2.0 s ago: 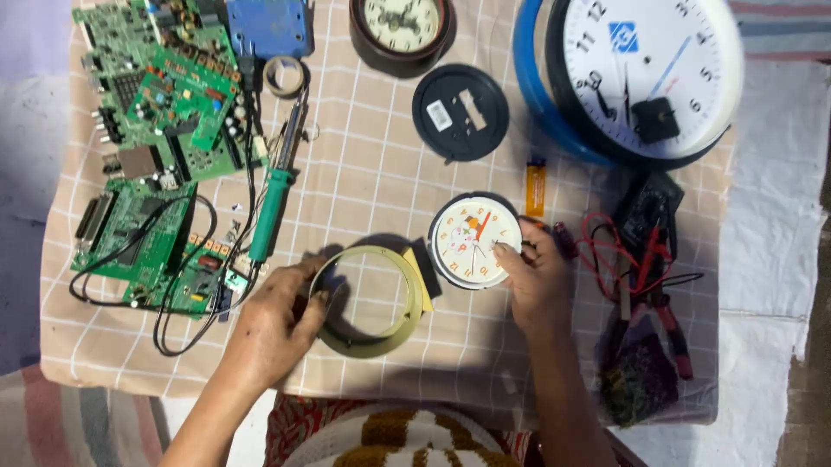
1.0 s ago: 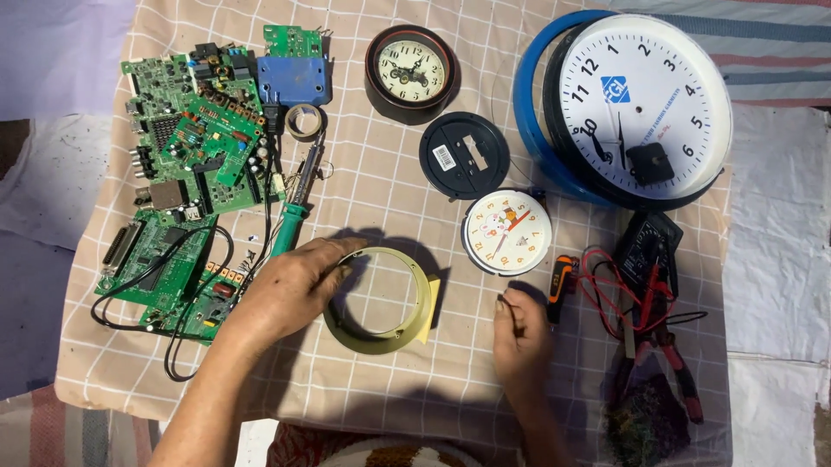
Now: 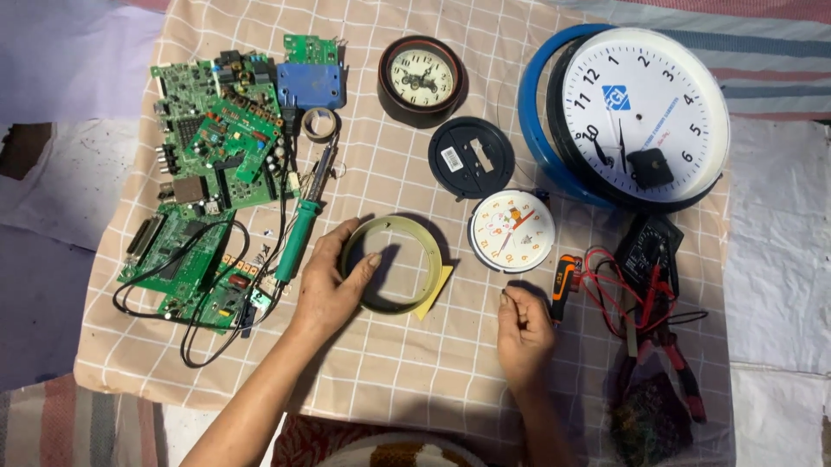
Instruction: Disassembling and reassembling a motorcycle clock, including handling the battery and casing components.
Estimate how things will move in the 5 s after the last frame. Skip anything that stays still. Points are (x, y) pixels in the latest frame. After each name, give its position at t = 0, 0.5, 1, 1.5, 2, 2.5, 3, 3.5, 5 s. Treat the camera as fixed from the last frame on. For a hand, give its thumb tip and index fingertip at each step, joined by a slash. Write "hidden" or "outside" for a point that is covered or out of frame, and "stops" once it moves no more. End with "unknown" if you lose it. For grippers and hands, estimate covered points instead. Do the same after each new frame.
olive-green clock casing ring: (391, 265) (399, 256) (406, 258) (410, 265) (416, 268) (425, 265) (434, 271) (434, 275) (428, 271)
left hand: (374, 262)/(353, 222) (360, 246)/(361, 224) (367, 255)/(362, 232) (368, 253)/(372, 234) (364, 252)/(368, 231) (388, 285)/(374, 239) (388, 290)/(388, 238) (401, 276)/(388, 244) (396, 273)/(384, 247)
right hand: (503, 303)/(509, 289) (507, 287)/(508, 277) (512, 284)/(516, 276) (463, 285)/(467, 265) (452, 291)/(453, 274) (458, 288)/(466, 266) (458, 303)/(465, 269) (464, 295)/(487, 265) (402, 336)/(406, 304)

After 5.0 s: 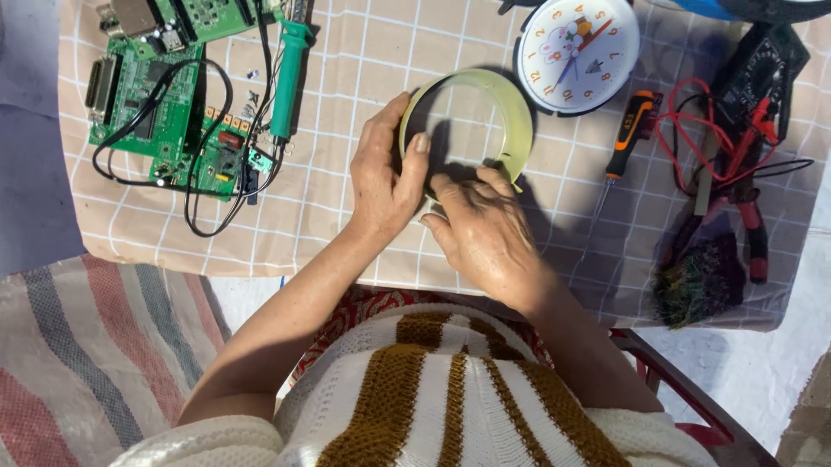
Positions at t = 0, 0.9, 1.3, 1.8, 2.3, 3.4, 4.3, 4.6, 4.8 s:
white cartoon clock dial with black battery mechanism: (578, 52) (578, 44) (601, 60) (524, 129) (516, 141) (484, 173) (488, 192) (485, 188) (487, 184)
left hand: (423, 139)/(407, 101) (419, 139)/(407, 95) (423, 153)/(399, 113) (475, 179)/(457, 133) (445, 164)/(443, 132) (438, 159)/(432, 162) (459, 186)/(458, 182) (456, 182)/(458, 177) (452, 174)/(455, 158)
right hand: (431, 218)/(436, 180) (598, 79)/(611, 70) (624, 107)/(629, 98) (570, 177)/(578, 156) (554, 188)/(569, 161) (573, 185)/(573, 170) (478, 215)/(523, 165) (478, 213)/(526, 166) (480, 207)/(528, 170)

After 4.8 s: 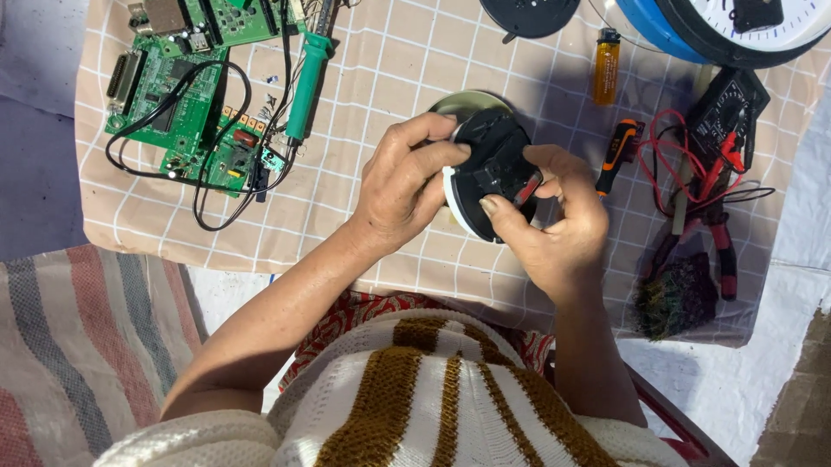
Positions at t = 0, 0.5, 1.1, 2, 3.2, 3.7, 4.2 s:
olive-green clock casing ring: (473, 147) (473, 147) (466, 147) (471, 140) (475, 145) (474, 144) (490, 142)
white cartoon clock dial with black battery mechanism: (492, 175) (478, 161) (470, 147) (470, 145) (474, 137) (471, 136) (478, 137)
left hand: (462, 165)/(466, 149) (379, 140)/(384, 126) (406, 158)/(410, 138) (412, 155)/(411, 132) (425, 163)/(416, 136) stops
right hand: (484, 199)/(527, 166) (472, 184)/(508, 141) (447, 164)/(473, 128) (441, 162)/(472, 129) (442, 154)/(478, 123) (442, 154)/(475, 123) (453, 160)/(477, 122)

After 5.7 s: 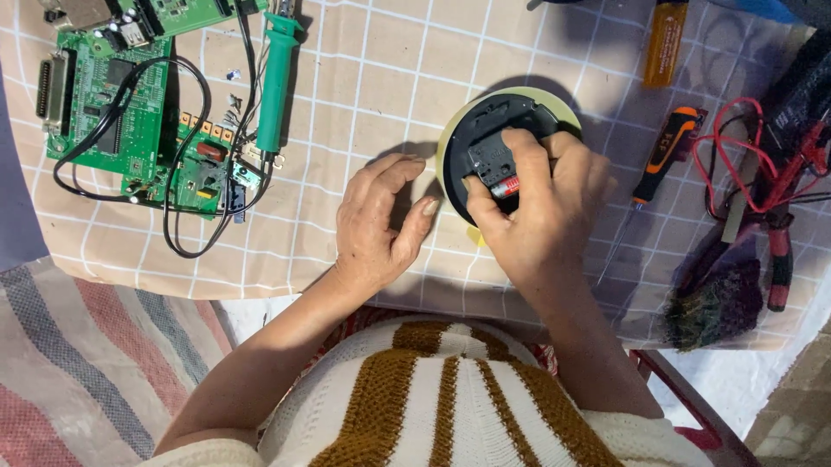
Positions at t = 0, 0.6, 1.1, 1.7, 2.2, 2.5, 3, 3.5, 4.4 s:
olive-green clock casing ring: (510, 157) (510, 157) (510, 157) (498, 155) (501, 141) (493, 145) (489, 118) stops
white cartoon clock dial with black battery mechanism: (506, 158) (506, 153) (503, 149) (494, 160) (501, 156) (493, 164) (487, 151) (492, 134) (492, 140)
left hand: (433, 198)/(415, 162) (438, 198)/(418, 162) (437, 198)/(420, 164) (437, 165)/(433, 116) (450, 19)/(482, 43) (469, 102)/(486, 30) (455, 64)/(481, 14) (454, 62)/(484, 23) (458, 69)/(484, 20)
right hand: (479, 180)/(505, 134) (477, 176)/(507, 139) (473, 174)/(510, 140) (536, 193)/(559, 152) (560, 106)/(545, 76) (536, 80)/(510, 64) (454, 176)/(516, 123) (470, 161)/(502, 115) (478, 156)/(516, 125)

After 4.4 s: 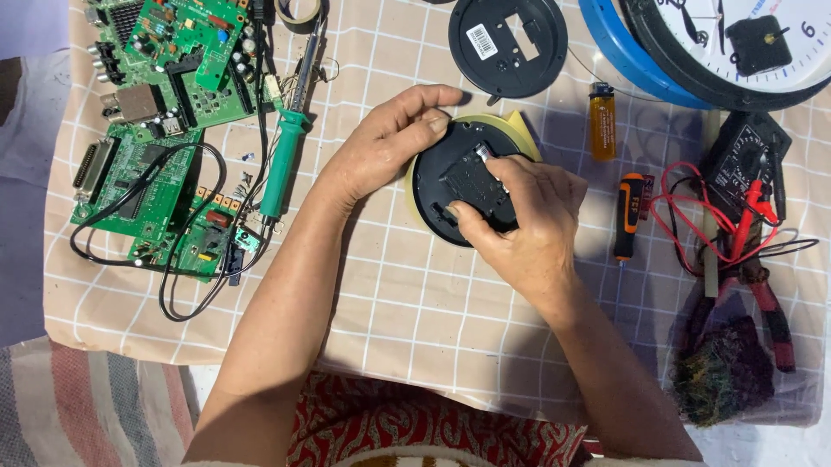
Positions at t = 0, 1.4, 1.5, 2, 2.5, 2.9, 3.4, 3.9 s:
white cartoon clock dial with black battery mechanism: (473, 183) (469, 180) (469, 179) (469, 195) (460, 195) stops
left hand: (440, 128)/(457, 100) (439, 120)/(457, 96) (439, 117)/(458, 96) (436, 107)/(460, 96) (447, 124)/(459, 99) (443, 118)/(456, 96) stops
right hand: (464, 203)/(490, 164) (540, 161)/(557, 135) (548, 160)/(559, 134) (529, 170)/(535, 139) (555, 157)/(554, 140) (450, 233)/(472, 162) (460, 213)/(476, 166) (542, 159)/(545, 138)

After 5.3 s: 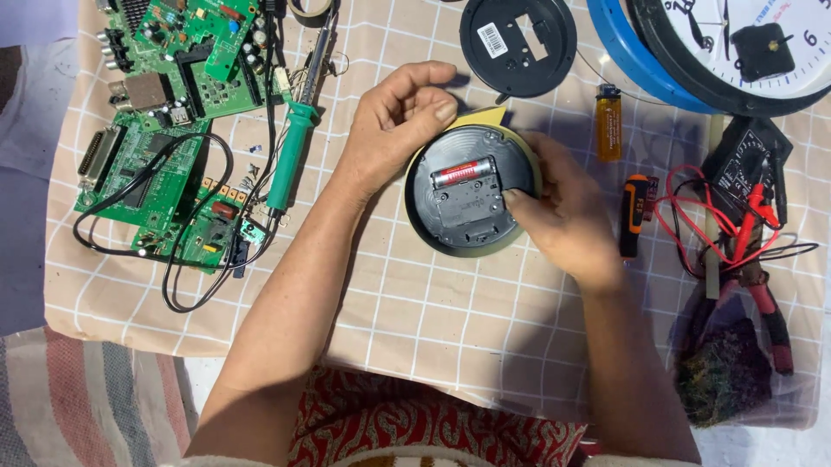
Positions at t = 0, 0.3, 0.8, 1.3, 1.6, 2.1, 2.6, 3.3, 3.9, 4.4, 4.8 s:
left hand: (453, 113)/(454, 75) (459, 120)/(467, 92) (453, 116)/(465, 91) (454, 116)/(466, 90) (448, 112)/(461, 83) (447, 113)/(460, 86) (448, 110)/(463, 89) stops
right hand: (513, 204)/(523, 138) (509, 201)/(517, 139) (518, 178)/(519, 137) (459, 234)/(479, 167) (446, 230)/(488, 161) (454, 218)/(492, 169) (468, 211)/(503, 170) (466, 209)/(499, 169) stops

